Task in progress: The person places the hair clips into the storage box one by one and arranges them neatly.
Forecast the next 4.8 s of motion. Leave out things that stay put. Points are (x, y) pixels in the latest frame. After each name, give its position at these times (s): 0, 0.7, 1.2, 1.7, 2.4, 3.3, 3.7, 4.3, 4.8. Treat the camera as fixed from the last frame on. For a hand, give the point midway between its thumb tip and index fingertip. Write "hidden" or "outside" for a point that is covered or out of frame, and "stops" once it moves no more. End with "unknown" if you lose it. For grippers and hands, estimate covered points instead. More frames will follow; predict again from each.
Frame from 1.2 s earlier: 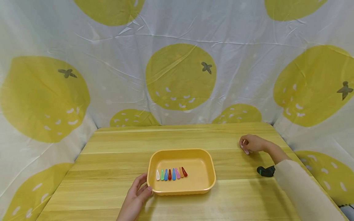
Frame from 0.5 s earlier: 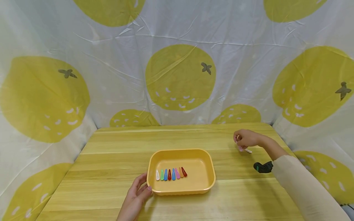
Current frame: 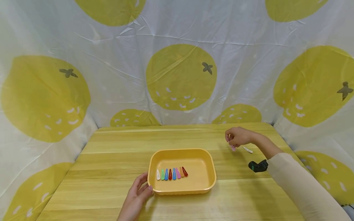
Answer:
light pink hair clip: (232, 147) (218, 146) (207, 148) (198, 154) (190, 168) (189, 173) stops
right hand: (225, 143) (211, 142) (201, 145) (192, 151) (184, 163) (184, 168) stops

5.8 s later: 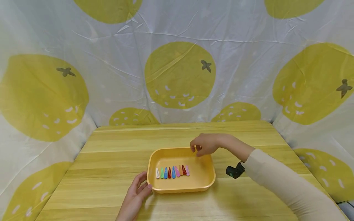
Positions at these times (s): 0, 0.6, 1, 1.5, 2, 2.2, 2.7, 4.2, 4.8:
white hair clip: (247, 148) (247, 148) (247, 148) (247, 148) (247, 148) (247, 148) (245, 147) (238, 144) (230, 142)
right hand: (193, 155) (207, 147) (220, 142) (232, 142) (238, 144) (240, 146) (241, 148) (232, 141) (225, 140)

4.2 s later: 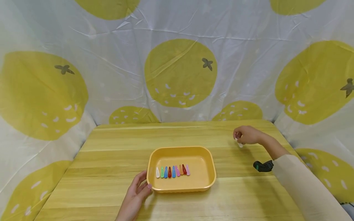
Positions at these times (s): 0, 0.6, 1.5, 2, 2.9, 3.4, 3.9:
white hair clip: (240, 144) (231, 143) (207, 148) (193, 157) (191, 169) (191, 170) (192, 172)
right hand: (233, 140) (226, 140) (203, 144) (189, 153) (187, 164) stops

